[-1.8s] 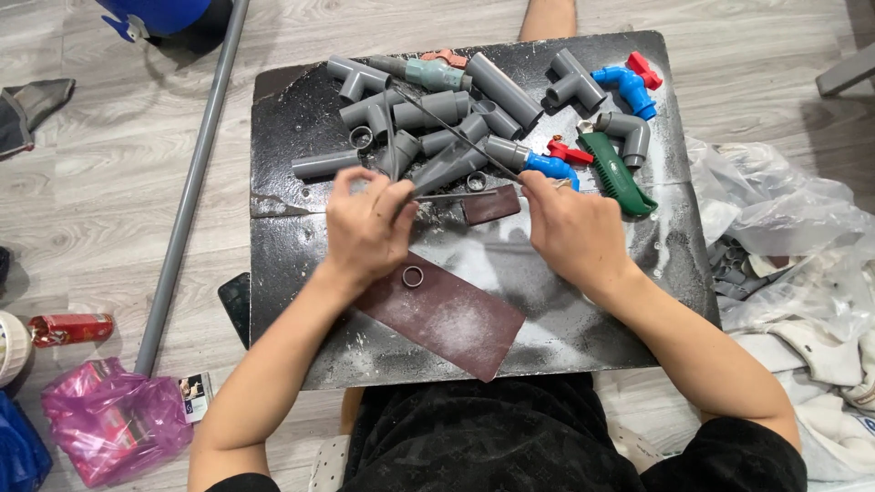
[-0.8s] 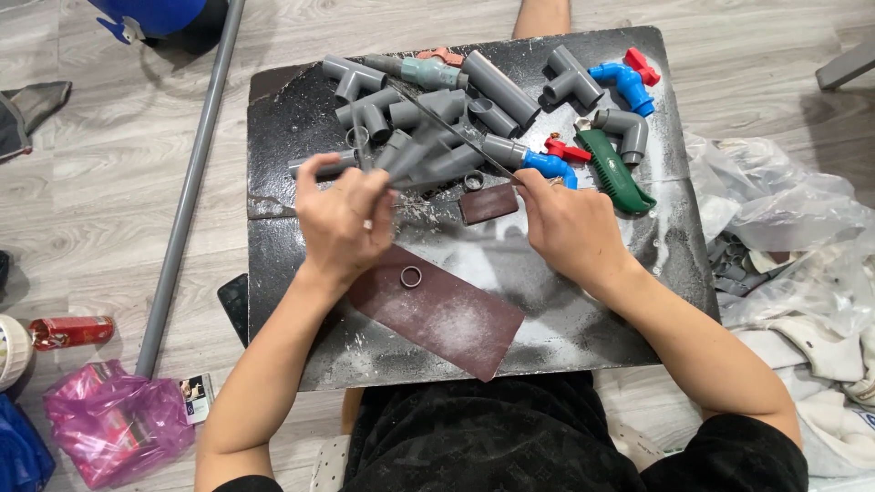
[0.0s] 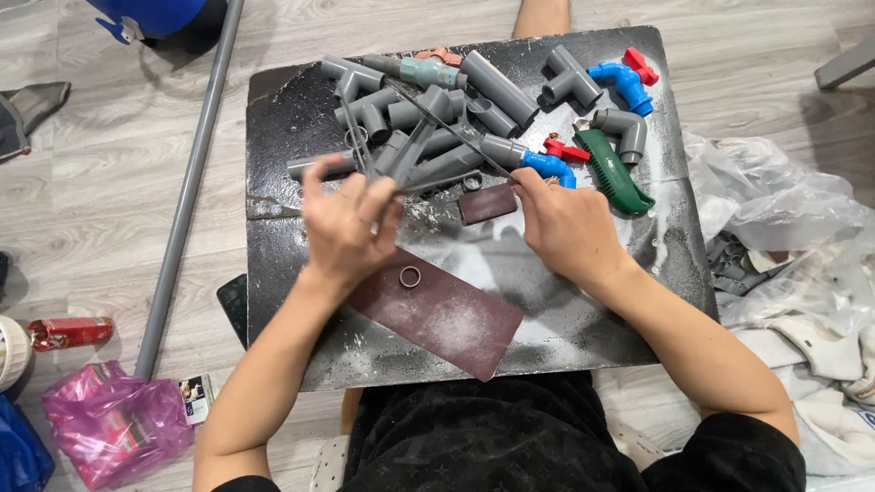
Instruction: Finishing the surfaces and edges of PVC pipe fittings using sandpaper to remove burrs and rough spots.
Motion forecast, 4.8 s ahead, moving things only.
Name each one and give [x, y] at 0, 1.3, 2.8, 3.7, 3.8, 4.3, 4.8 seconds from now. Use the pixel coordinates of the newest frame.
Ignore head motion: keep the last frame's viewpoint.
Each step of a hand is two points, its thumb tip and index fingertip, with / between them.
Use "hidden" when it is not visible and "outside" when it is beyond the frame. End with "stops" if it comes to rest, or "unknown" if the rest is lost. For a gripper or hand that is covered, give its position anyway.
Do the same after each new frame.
gray PVC piece with split prongs: [395, 157] [426, 189] [342, 149] [388, 167] stops
long flat metal file: [461, 137] [455, 147] [447, 117] [495, 102] [515, 92] [573, 50] [583, 42]
left hand: [400, 198]/[396, 186] [416, 204]/[437, 196] [334, 156]/[347, 150] [205, 176]/[188, 108] [176, 210]/[125, 132] [208, 217]/[213, 202] [195, 210]/[227, 196]
right hand: [521, 187]/[518, 181] [517, 196]/[516, 194] [521, 185]/[524, 185] [554, 175]/[550, 161] [573, 173]/[567, 163] [607, 156]/[593, 153] [621, 147]/[608, 144]

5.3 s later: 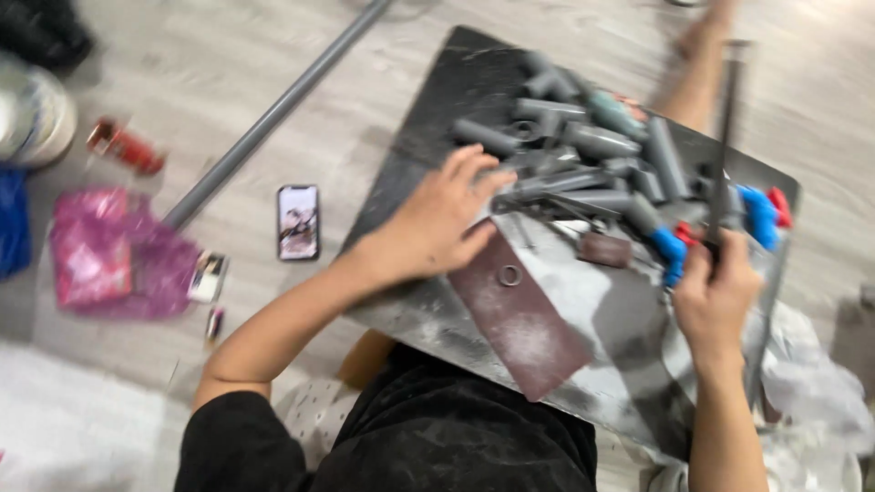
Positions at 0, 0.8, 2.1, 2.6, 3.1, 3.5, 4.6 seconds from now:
gray PVC piece with split prongs: [550, 190] [572, 190] [593, 184] [598, 180] [600, 193] [608, 220] [595, 193]
long flat metal file: [723, 157] [685, 171] [651, 209] [650, 218] [656, 224] [648, 231] [642, 233]
left hand: [489, 224]/[510, 173] [543, 200]/[564, 175] [585, 194]/[591, 172] [582, 193]/[587, 174] [573, 207]/[592, 185] [573, 229]/[597, 217] [572, 208]/[574, 195]
right hand: [703, 252]/[704, 232] [707, 244]/[700, 236] [672, 265]/[667, 266] [670, 269]/[669, 270] [671, 275]/[670, 275] [657, 272]/[659, 272] [655, 270]/[652, 272]

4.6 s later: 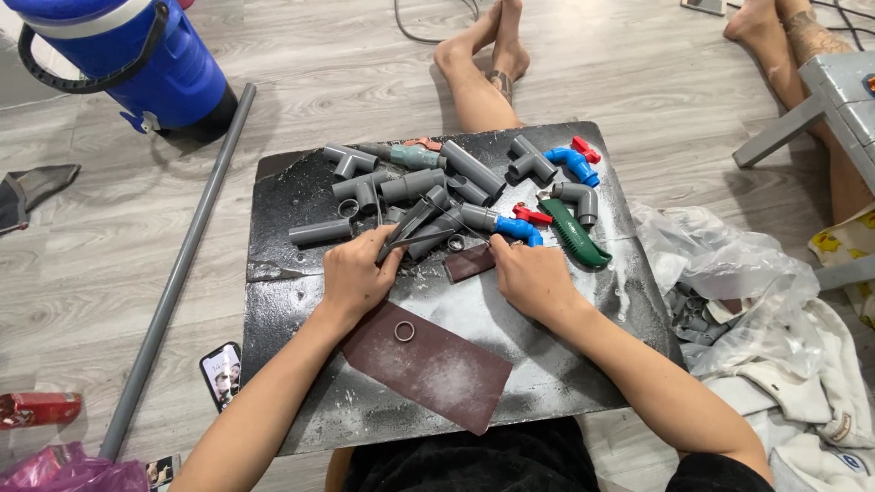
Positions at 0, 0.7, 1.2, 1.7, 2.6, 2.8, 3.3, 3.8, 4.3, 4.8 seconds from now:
gray PVC piece with split prongs: [407, 225] [407, 226] [396, 224] [394, 222] [424, 243] [407, 237] [403, 230] [411, 236] [426, 240] [385, 240]
left hand: [400, 245]/[395, 236] [400, 245]/[397, 236] [394, 235]/[392, 225] [392, 241]/[389, 227] [401, 258]/[410, 237] [394, 252]/[401, 236] [394, 250]/[392, 232] [392, 255]/[399, 237] [402, 261]/[413, 240] [386, 247]/[387, 230]

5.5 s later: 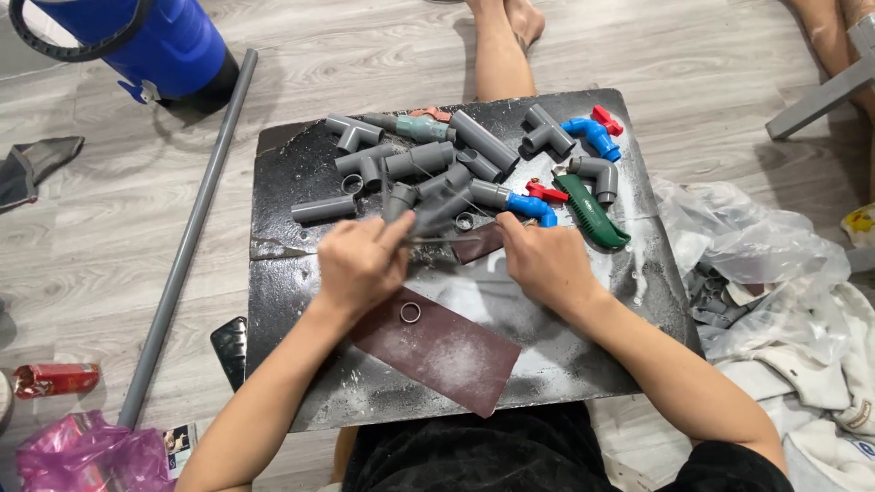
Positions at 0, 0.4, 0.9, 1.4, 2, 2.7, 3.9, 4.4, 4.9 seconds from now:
gray PVC piece with split prongs: [421, 209] [431, 216] [374, 181] [394, 188] [416, 212] [411, 205] [386, 182] [388, 184] [426, 217]
left hand: [403, 237]/[410, 215] [409, 241]/[418, 216] [369, 206]/[363, 188] [382, 216]/[380, 191] [405, 234]/[408, 210] [400, 230]/[398, 208] [381, 215]/[375, 197] [374, 211]/[376, 189] [408, 234]/[411, 212]

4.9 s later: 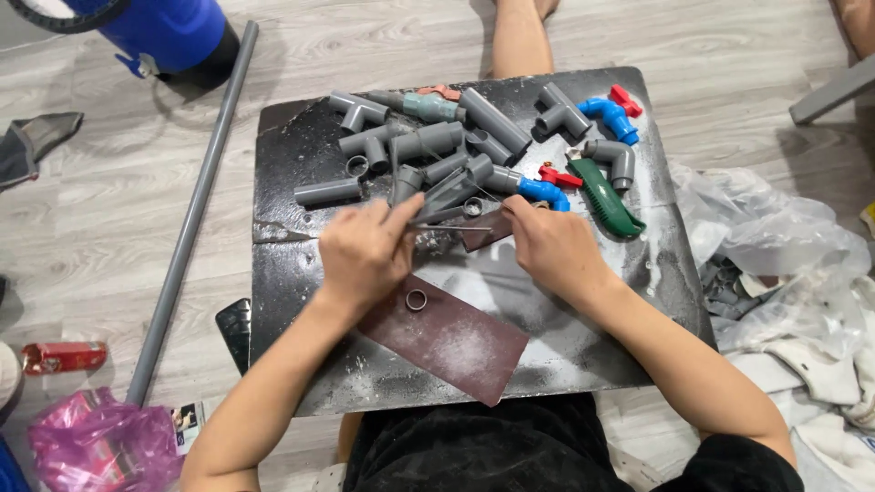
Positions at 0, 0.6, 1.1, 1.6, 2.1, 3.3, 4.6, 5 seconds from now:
gray PVC piece with split prongs: [435, 200] [434, 195] [430, 189] [408, 181] [403, 176] [406, 179] [369, 162] [400, 186]
left hand: [415, 219]/[419, 194] [413, 220]/[418, 194] [409, 216]/[415, 187] [401, 205]/[398, 181] [398, 200]/[390, 179] [393, 202]/[394, 182] [369, 189]/[368, 173] [387, 200]/[399, 180]

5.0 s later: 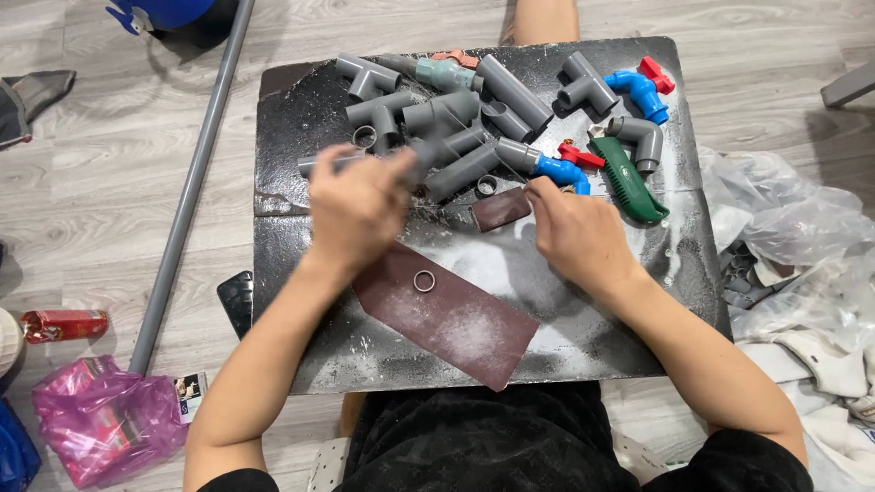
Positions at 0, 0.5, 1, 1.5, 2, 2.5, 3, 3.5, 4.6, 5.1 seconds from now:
gray PVC piece with split prongs: [414, 159] [443, 166] [431, 159] [432, 160] [375, 126] [373, 128] [378, 132] [375, 127] [361, 120] [356, 117]
long flat metal file: [484, 152] [486, 151] [486, 148] [486, 150] [475, 130] [472, 132] [469, 125] [475, 130] [488, 118] [480, 131]
left hand: [400, 173]/[414, 151] [421, 183]/[433, 166] [406, 171]/[419, 162] [411, 178]/[416, 165] [370, 148]/[373, 126] [371, 147]/[373, 126] [380, 151]/[379, 137] [375, 144]/[375, 129] [347, 146]/[367, 140] [346, 140]/[362, 124]
right hand: [536, 196]/[535, 195] [535, 201]/[536, 197] [542, 195]/[542, 193] [535, 192]/[540, 194] [533, 189]/[539, 191] [532, 184]/[538, 198] [541, 182]/[522, 201] [544, 180]/[529, 218] [548, 175]/[563, 179] [547, 180]/[562, 184]

